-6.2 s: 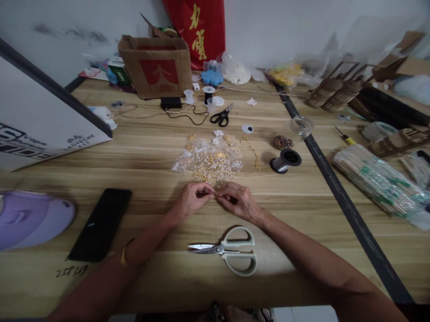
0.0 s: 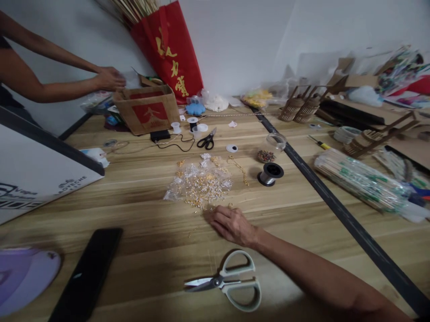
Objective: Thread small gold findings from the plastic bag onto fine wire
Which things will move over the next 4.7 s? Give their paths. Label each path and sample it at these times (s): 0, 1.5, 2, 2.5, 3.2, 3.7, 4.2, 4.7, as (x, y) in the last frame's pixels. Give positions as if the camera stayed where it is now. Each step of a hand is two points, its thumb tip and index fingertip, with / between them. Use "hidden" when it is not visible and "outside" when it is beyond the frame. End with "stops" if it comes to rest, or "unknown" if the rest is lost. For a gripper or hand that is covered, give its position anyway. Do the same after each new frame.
right hand: (212, 223)/(211, 223) (213, 226)/(211, 224) (212, 227)/(210, 227) (212, 226)/(212, 227) (215, 218)/(213, 220) (220, 207)/(219, 209) stops

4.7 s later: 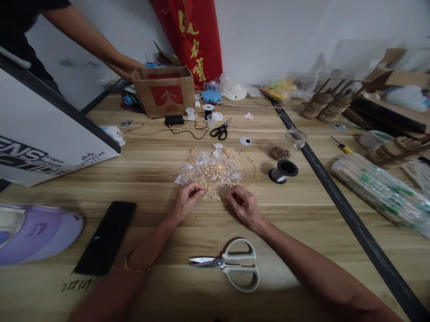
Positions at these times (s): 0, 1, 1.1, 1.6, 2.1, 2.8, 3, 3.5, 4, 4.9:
fine wire strung with gold findings: (214, 195) (214, 196) (214, 196) (215, 197) (215, 198) (219, 198) (220, 197) (220, 195) (223, 195) (216, 195)
left hand: (204, 192)/(204, 192) (205, 193)/(204, 194) (206, 193)/(204, 195) (208, 197)/(206, 198) (209, 200)/(209, 201) (214, 203)/(218, 204) (216, 201)/(218, 203) (215, 195)/(216, 200) (221, 199)/(223, 202) (208, 186)/(210, 187)
right hand: (228, 196)/(227, 199) (228, 197)/(226, 199) (228, 197)/(226, 198) (228, 197)/(226, 199) (221, 207)/(218, 208) (227, 197)/(226, 201) (228, 197)/(226, 198) (227, 196)/(227, 198) (229, 194)/(227, 195) (226, 196)/(225, 199)

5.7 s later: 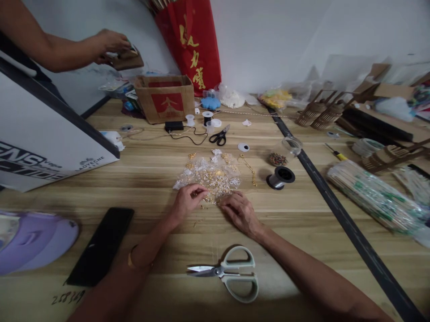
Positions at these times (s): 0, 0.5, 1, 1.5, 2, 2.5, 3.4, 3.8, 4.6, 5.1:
left hand: (206, 193)/(208, 193) (202, 203)/(203, 207) (199, 205)/(200, 211) (187, 219)/(186, 225) (188, 221)/(186, 227) (203, 202)/(202, 208) (205, 205)/(206, 208) (196, 199)/(194, 206) (191, 188)/(192, 190) (215, 205)/(216, 206)

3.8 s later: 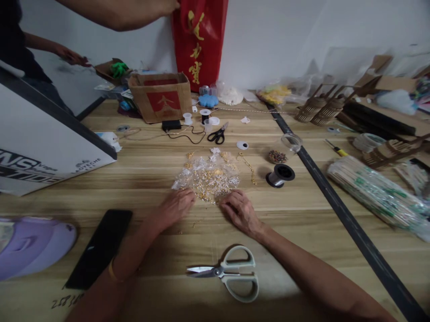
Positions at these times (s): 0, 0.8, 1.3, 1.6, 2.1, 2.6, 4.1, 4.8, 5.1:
fine wire strung with gold findings: (213, 201) (214, 201) (217, 202) (220, 199) (221, 198) (223, 197) (220, 201) stops
left hand: (194, 200)/(192, 206) (189, 188)/(191, 190) (214, 204)/(215, 205) (216, 201)/(214, 206) (218, 200)/(218, 203) (220, 201)/(218, 205) (218, 200)/(215, 199) (219, 205)/(215, 203) (219, 206)/(216, 204)
right hand: (223, 205)/(222, 207) (225, 203)/(224, 205) (226, 201)/(225, 204) (227, 200)/(226, 203) (229, 198)/(228, 200) (229, 197)/(229, 200) (227, 204)/(227, 207) stops

